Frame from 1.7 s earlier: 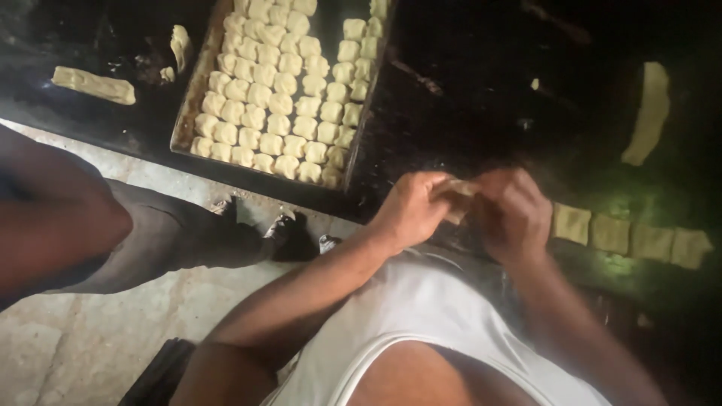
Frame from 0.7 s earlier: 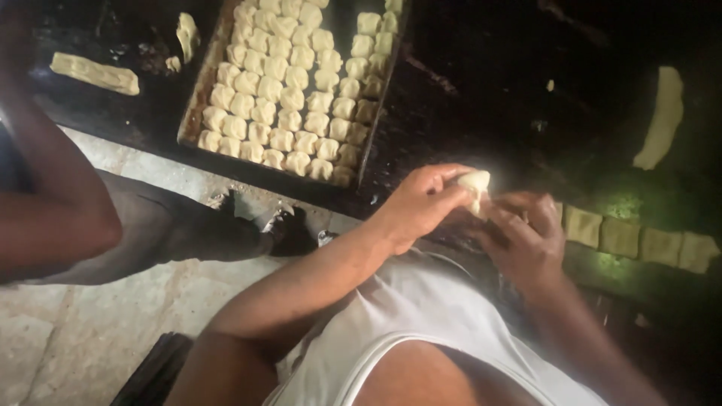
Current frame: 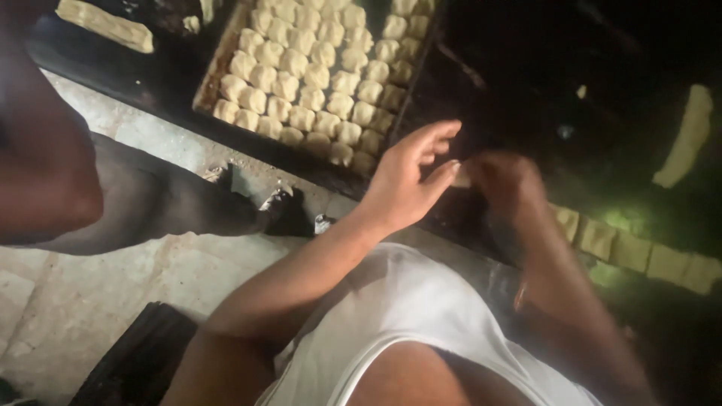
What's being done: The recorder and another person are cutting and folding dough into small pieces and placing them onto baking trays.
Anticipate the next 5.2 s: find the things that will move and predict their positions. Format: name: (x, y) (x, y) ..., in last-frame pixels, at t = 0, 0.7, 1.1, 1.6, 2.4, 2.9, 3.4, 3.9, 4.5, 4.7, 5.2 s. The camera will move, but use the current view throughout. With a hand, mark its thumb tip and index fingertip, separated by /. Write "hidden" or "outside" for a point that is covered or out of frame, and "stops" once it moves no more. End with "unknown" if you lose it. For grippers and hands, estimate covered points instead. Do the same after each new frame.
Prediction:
square dough piece: (463, 176) outside outside outside stops
square dough piece: (564, 223) hidden hidden hidden (538, 215) (490, 200) (506, 206) (482, 190) (460, 190) (463, 188) (382, 21)
left hand: (454, 162)/(452, 120) (330, 163)/(327, 143) (307, 156)/(306, 141) (331, 155)/(331, 144) (505, 232)/(512, 198) (495, 190)/(506, 194) (510, 219)/(501, 196) (486, 202)/(497, 191) (406, 166)/(411, 132) (355, 162)/(358, 139) (314, 166)/(315, 147)
right hand: (482, 174)/(481, 167) outside outside (540, 53)/(547, 46) (559, 218)/(560, 219) (493, 227)/(515, 203) (525, 205)/(522, 194) (497, 222)/(502, 221) (483, 191)/(478, 181) (472, 194)/(473, 183) (392, 27)/(404, 6)

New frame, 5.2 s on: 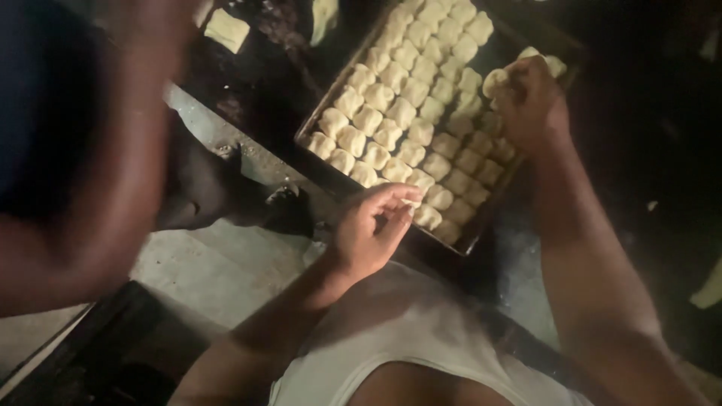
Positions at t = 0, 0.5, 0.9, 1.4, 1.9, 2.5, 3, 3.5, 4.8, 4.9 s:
square dough piece: (496, 82) (493, 97) (480, 86) stops
square dough piece: hidden hidden hidden (628, 312) (590, 298) (586, 291) (566, 274) (580, 279) (520, 134) (552, 60)
left hand: (413, 209)/(418, 191) (410, 210)/(414, 196) (444, 219)/(446, 209) (536, 279)/(540, 264) (550, 282)/(551, 284) (568, 296)/(551, 280) (517, 269)/(503, 265) (537, 266)/(551, 262) (421, 216)/(425, 196) (419, 220)/(423, 201)
right hand: (496, 87)/(512, 70) (500, 94)/(503, 75) (588, 159)/(589, 154) (615, 318)/(624, 311) (573, 298)/(587, 282) (562, 278)/(569, 262) (553, 269)/(565, 244) (540, 286)/(559, 282) (531, 136)/(541, 120) (546, 67)/(551, 60)

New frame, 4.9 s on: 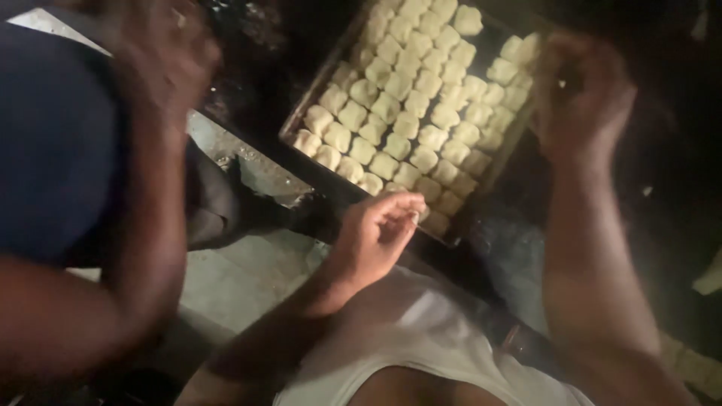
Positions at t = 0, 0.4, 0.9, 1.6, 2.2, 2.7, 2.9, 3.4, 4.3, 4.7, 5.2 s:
square dough piece: (535, 56) (473, 64) (473, 61) (473, 56) hidden hidden hidden hidden hidden hidden hidden
square dough piece: (675, 337) (675, 337) (675, 337) (583, 299) (550, 233) (524, 222) (513, 218) (531, 222) (504, 220) (516, 124) (495, 45)
left hand: (416, 217)/(419, 199) (427, 228)/(429, 213) (499, 267)/(507, 256) (577, 304)/(583, 278) (552, 246)/(551, 231) (502, 234)/(487, 221) (505, 224)/(492, 219) (528, 227)/(540, 220) (452, 182)/(455, 139) (400, 182)/(404, 159) (385, 190)/(388, 170)
right hand: (534, 64)/(539, 57) (476, 67)/(477, 62) (659, 278)/(659, 265) (589, 314)/(595, 285) unknown

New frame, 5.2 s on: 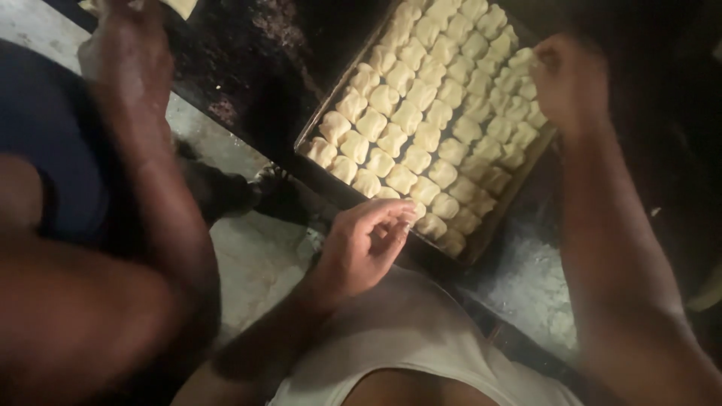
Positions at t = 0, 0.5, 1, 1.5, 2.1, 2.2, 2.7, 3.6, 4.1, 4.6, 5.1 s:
square dough piece: hidden hidden (646, 364) (567, 341) (586, 308) (590, 312) (577, 291) (553, 268) hidden hidden hidden
square dough piece: outside outside outside outside outside outside outside outside outside outside (658, 372)
left hand: (406, 224)/(411, 204) (438, 229)/(444, 212) (508, 262)/(521, 248) (564, 334)/(566, 309) (577, 316)/(572, 305) (582, 321)/(572, 310) (540, 284)/(526, 278) (540, 257)/(544, 248) (443, 245)/(450, 215) (478, 278)/(484, 268) (543, 323)/(547, 312)
right hand: (534, 69)/(540, 52) (559, 60)/(558, 51) (664, 355)/(664, 341) (564, 339)/(572, 328) (580, 304)/(584, 291) (581, 311)/(584, 298) (712, 323)/(708, 310) (542, 274)/(555, 273) (639, 86)/(605, 84) (568, 252)/(566, 235) (638, 375)/(643, 369)

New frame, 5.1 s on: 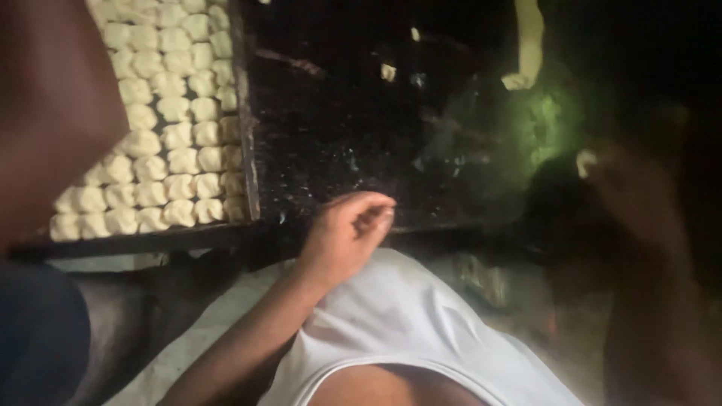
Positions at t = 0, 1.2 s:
square dough piece: (587, 164) (329, 204)
left hand: (389, 218)/(392, 205) (369, 202)/(354, 162)
right hand: (588, 175)/(594, 166) (387, 177)/(388, 159)

